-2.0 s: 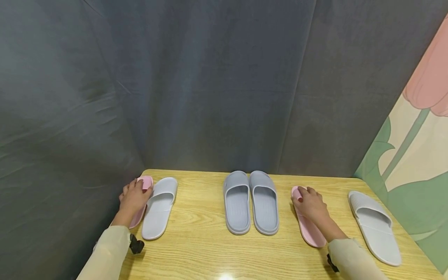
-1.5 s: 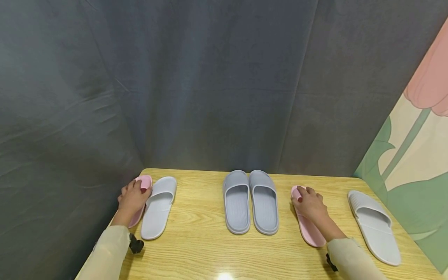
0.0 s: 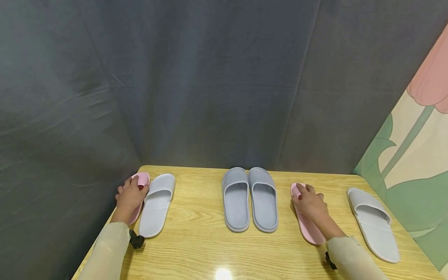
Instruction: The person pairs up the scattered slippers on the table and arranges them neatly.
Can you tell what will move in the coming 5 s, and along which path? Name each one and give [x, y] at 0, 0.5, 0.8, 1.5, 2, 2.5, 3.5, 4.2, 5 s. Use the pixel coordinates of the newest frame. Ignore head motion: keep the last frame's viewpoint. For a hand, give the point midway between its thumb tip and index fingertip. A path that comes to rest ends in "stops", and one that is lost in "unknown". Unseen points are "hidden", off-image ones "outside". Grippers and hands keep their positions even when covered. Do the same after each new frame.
pink slipper: [136, 198] [135, 197] [134, 196] [133, 198] [135, 197] [136, 196] [141, 197] [147, 197] [153, 199]
left hand: [147, 181] [146, 179] [145, 178] [145, 179] [146, 178] [149, 177] [154, 177] [159, 176] [166, 178]

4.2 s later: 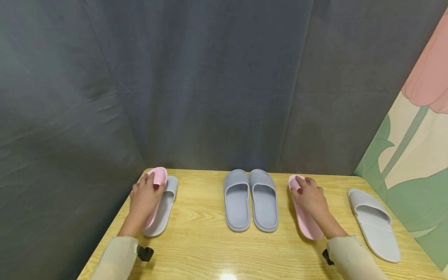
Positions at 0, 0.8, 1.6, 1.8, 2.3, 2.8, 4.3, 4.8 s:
pink slipper: [151, 198] [157, 199] [161, 199] [163, 199] [166, 201] [169, 201] [181, 201] [184, 201]
left hand: [163, 177] [169, 179] [174, 179] [176, 179] [178, 179] [182, 179] [193, 181] [197, 180]

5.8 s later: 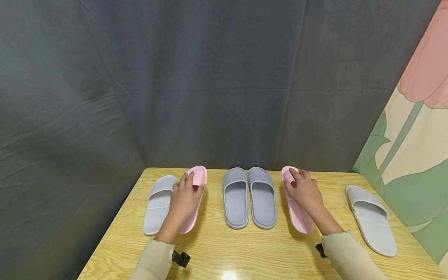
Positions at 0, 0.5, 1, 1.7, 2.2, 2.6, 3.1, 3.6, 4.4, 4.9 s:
pink slipper: [190, 199] [194, 199] [197, 199] [203, 199] [207, 199] [210, 199] [213, 199] [215, 200] [220, 200] [223, 199]
left hand: [203, 178] [207, 178] [210, 177] [216, 178] unknown

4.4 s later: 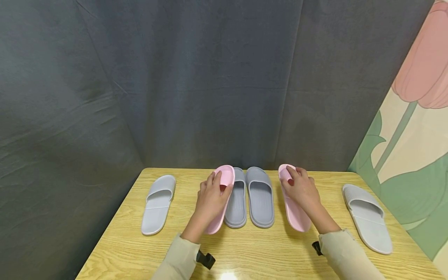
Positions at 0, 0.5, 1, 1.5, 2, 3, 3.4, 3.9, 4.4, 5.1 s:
pink slipper: [218, 199] [221, 199] [225, 199] [230, 199] [233, 199] [238, 200] [241, 199] [245, 200] [249, 200] [256, 198]
left hand: [231, 178] [234, 178] [238, 178] [243, 178] [246, 178] [251, 178] [255, 178] [259, 179] [262, 178] [269, 176]

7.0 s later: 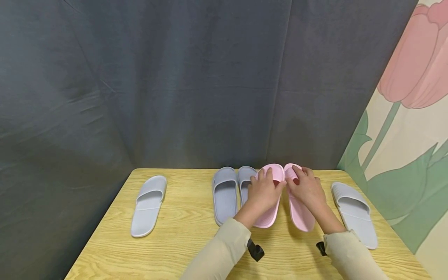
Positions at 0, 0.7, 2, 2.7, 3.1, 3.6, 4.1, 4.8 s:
pink slipper: [268, 195] [273, 197] [276, 198] [279, 197] [280, 198] [282, 199] stops
pink slipper: [300, 198] [304, 199] [307, 201] [308, 201] [310, 202] [313, 204] [312, 206] [311, 207]
left hand: [282, 175] [286, 176] [287, 177] [290, 177] [291, 177] [293, 180] [293, 181] [291, 184]
right hand: [296, 172] [301, 173] [304, 175] [305, 177] [307, 178] [310, 179] [309, 181] [307, 185]

